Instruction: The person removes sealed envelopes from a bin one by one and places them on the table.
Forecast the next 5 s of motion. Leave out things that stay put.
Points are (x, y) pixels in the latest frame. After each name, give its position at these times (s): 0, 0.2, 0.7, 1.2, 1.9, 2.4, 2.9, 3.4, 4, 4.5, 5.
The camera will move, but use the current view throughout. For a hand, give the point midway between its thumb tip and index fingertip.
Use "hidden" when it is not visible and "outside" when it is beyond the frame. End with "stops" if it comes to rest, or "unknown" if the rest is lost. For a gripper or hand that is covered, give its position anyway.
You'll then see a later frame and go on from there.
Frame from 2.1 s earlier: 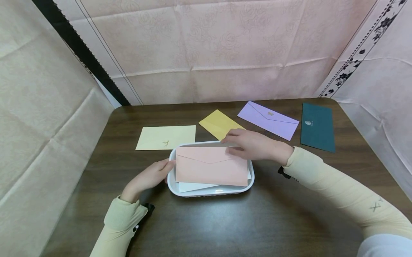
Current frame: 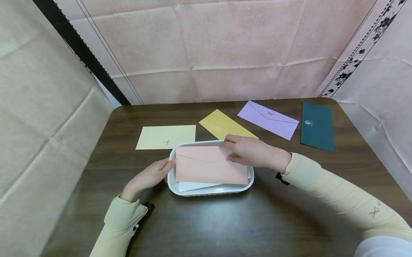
pink envelope: (212, 165) (212, 165) (212, 164) (212, 164) (213, 164) (215, 161) (222, 159) (237, 156) (258, 152) (276, 145) (295, 142)
right hand: (222, 154) (222, 154) (222, 151) (222, 151) (222, 151) (224, 149) (231, 145) (248, 140) (270, 137) (291, 132) (313, 129)

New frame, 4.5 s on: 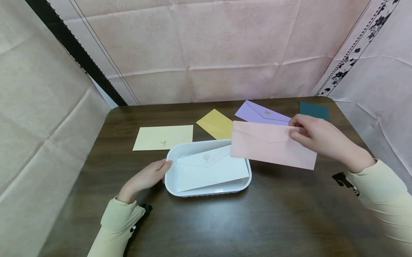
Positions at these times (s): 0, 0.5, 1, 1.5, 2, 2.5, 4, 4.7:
pink envelope: (273, 144) (292, 141) (314, 140) (310, 141) (302, 146) (300, 153) (294, 163) (293, 163)
right hand: (288, 131) (310, 128) (336, 128) (331, 130) (319, 135) (313, 141) (303, 155) (302, 156)

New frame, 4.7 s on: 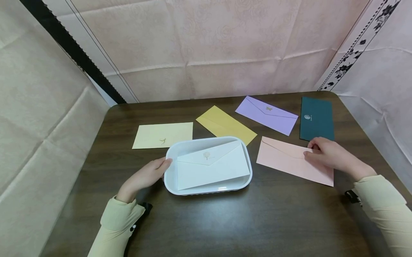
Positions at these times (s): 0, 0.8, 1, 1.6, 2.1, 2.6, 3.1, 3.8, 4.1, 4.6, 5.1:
pink envelope: (295, 161) (295, 161) (295, 161) (294, 162) (288, 166) stops
right hand: (305, 152) (304, 152) (304, 152) (303, 152) (307, 138) (300, 134) (268, 128) (226, 117) (217, 119) (210, 130) (203, 148)

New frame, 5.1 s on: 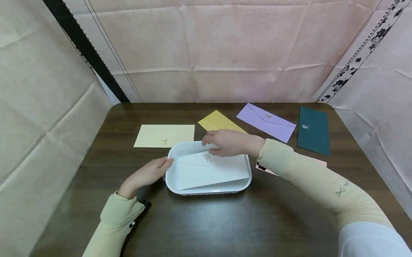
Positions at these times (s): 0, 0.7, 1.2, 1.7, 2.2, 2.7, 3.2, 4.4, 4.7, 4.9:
white envelope: (212, 168) (212, 168) (213, 168) (213, 168) (212, 166) (210, 167) (210, 168) (235, 164) (247, 166) (255, 167)
right hand: (205, 150) (206, 166) (206, 165) (206, 163) (203, 158) (199, 157) (199, 155) (226, 148) (237, 149) (245, 149)

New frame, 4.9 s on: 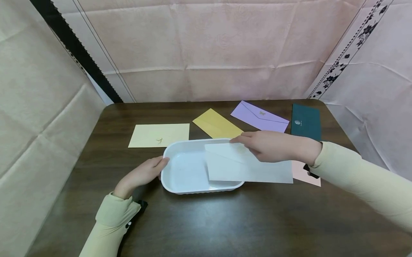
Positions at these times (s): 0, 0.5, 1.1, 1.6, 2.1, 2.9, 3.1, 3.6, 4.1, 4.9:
white envelope: (249, 163) (259, 165) (260, 171) (270, 182) (276, 199) (277, 207) stops
right hand: (239, 146) (248, 147) (252, 152) (265, 163) (268, 179) (267, 187) (268, 188) (269, 188) (268, 189) (267, 193)

